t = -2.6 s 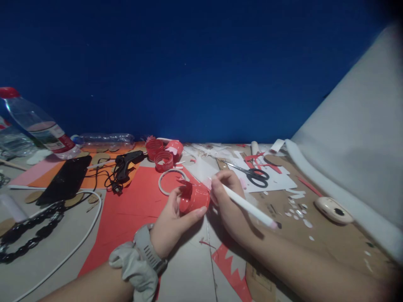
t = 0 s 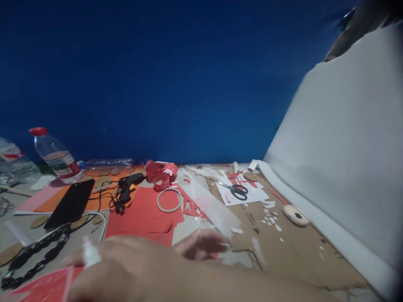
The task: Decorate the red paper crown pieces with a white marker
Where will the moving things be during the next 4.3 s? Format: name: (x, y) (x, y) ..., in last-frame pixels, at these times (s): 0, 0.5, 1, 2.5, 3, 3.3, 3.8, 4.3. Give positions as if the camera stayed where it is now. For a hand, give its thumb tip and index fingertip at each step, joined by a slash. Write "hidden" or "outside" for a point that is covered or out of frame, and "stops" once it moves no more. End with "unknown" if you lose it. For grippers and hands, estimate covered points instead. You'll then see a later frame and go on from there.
red paper crown ring: (50, 287) (132, 222) (133, 166) (93, 130) (154, 102) (182, 89) (178, 98) (175, 102)
white marker with pink end: (91, 253) (160, 231) (154, 171) (130, 147) (192, 127) (225, 117) (220, 122) (218, 126)
right hand: outside (122, 260)/(134, 223) (120, 189)/(138, 162) (79, 147)/(93, 111) unknown

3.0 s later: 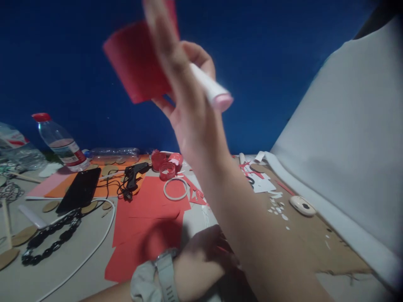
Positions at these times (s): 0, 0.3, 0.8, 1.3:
red paper crown ring: (171, 76) (200, 63) (195, 74) (190, 80)
white marker with pink end: (212, 107) (248, 97) (240, 103) (237, 108)
left hand: (244, 261)/(247, 243) (244, 261)/(252, 267) (233, 264)/(248, 269) (230, 237)/(233, 216)

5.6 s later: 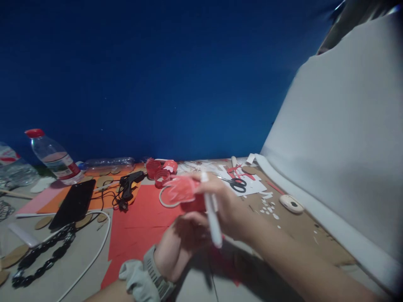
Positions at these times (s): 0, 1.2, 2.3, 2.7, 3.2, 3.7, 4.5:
red paper crown ring: (188, 193) (201, 215) (203, 222) stops
white marker with pink end: (211, 210) hidden (239, 218) (240, 216) (241, 215) (241, 213) (241, 211)

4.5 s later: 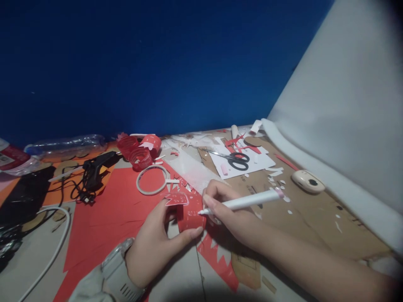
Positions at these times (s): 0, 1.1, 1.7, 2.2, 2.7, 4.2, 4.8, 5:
red paper crown ring: (188, 211) (189, 210) (182, 220) (181, 214) (185, 207) (188, 212) stops
white marker with pink end: (242, 202) (249, 195) (238, 215) (239, 220) (234, 225) (244, 210) (242, 207) (241, 205)
left hand: (201, 224)/(189, 207) (199, 221)/(188, 205) (196, 228)/(181, 190) (194, 226)/(169, 185) (192, 219)/(174, 184) (196, 224)/(187, 194) stops
right hand: (203, 195)/(213, 209) (211, 184)/(216, 198) (198, 189)/(200, 201) (194, 198)/(204, 197) (195, 200)/(209, 197) (201, 199)/(211, 212) stops

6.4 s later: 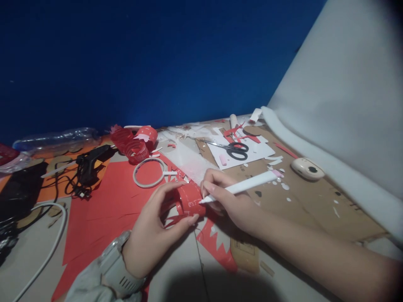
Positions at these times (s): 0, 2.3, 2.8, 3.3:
red paper crown ring: (190, 201) (176, 194) (167, 195) (159, 198)
white marker with pink end: (241, 186) hidden (242, 186) (197, 207)
left hand: (196, 213)/(185, 185) (171, 186)/(169, 174) (159, 180)/(172, 174) (132, 176)/(154, 169)

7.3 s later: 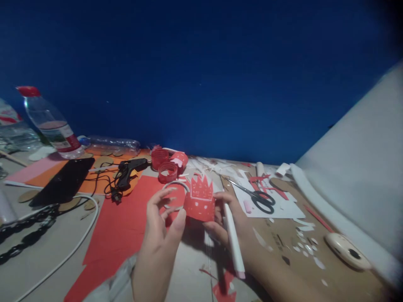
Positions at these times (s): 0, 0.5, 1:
red paper crown ring: (200, 202) (172, 202) (191, 211)
white marker with pink end: (233, 239) (202, 230) (226, 244)
right hand: (202, 219)/(209, 199) (183, 236)/(186, 200) (200, 227)/(205, 202)

